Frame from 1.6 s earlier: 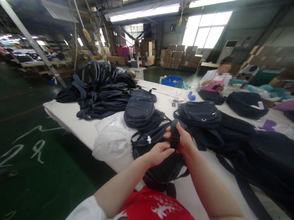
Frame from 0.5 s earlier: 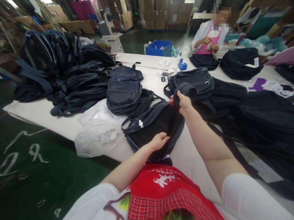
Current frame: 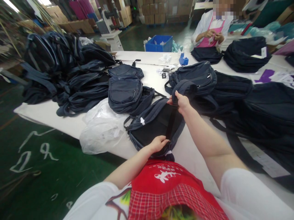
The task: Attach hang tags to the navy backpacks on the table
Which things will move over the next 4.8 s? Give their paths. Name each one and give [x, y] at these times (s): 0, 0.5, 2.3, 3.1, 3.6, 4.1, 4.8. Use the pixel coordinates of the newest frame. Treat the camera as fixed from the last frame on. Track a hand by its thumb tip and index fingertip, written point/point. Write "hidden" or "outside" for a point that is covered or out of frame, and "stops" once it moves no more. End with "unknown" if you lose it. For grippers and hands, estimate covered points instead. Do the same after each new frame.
left hand: [169, 140]/[167, 144] [167, 144]/[163, 149] [161, 135]/[168, 145] [164, 133]/[160, 137] [160, 133]/[163, 139] [162, 134]/[163, 137] [163, 138]/[164, 140]
right hand: [176, 91]/[171, 97] [174, 94]/[170, 100] [168, 157]/[167, 158] [157, 151]/[155, 153] [153, 153]/[150, 156] [165, 146]/[165, 150] [168, 141]/[169, 147]

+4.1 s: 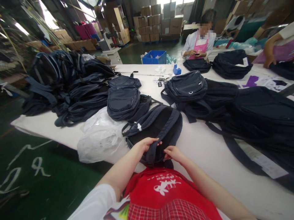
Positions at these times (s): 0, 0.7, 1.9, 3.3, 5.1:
navy backpack with white-wrapped straps: [155, 132] [155, 134] [155, 130] [164, 133] [163, 137]
left hand: [160, 139]/[161, 142] [161, 143]/[162, 145] [163, 148]/[164, 146] [171, 154]/[171, 155] [166, 146]/[165, 148]
right hand: [163, 152]/[164, 155] [166, 146]/[167, 153] [121, 143]/[123, 145] [126, 133]/[125, 130] [170, 156]/[168, 158]

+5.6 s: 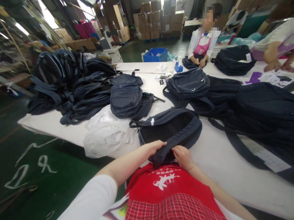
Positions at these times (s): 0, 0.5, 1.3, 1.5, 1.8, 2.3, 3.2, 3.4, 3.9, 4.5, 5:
right hand: [174, 151]/[172, 152] [177, 151]/[171, 151] [162, 138]/[163, 140] [162, 137]/[163, 138] [162, 136]/[163, 138] [162, 133]/[163, 134] [162, 132]/[164, 134] [162, 134]/[164, 137] [161, 132]/[163, 136] [168, 134]/[169, 136] [165, 137]/[165, 137]

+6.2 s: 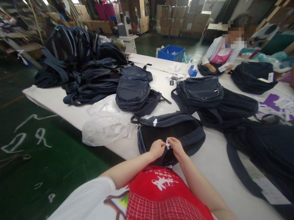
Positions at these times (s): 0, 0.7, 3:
navy backpack with white-wrapped straps: [170, 136] [170, 136] [176, 135]
white tag strip: [168, 144] [166, 143] [180, 135]
left hand: [165, 145]/[168, 147] [163, 144]/[165, 144] [158, 142]/[157, 146]
right hand: [167, 138]/[168, 141] [168, 137]/[168, 138] [198, 137]/[194, 139]

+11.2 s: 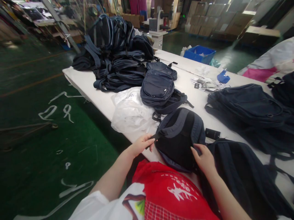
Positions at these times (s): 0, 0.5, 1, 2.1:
left hand: [157, 140]/[156, 143] [172, 138]/[168, 136] [175, 139]/[172, 139] [167, 130]/[164, 134]
right hand: [191, 150]/[191, 146] [192, 120]/[183, 117] [200, 121]/[193, 116] [197, 107]/[193, 107]

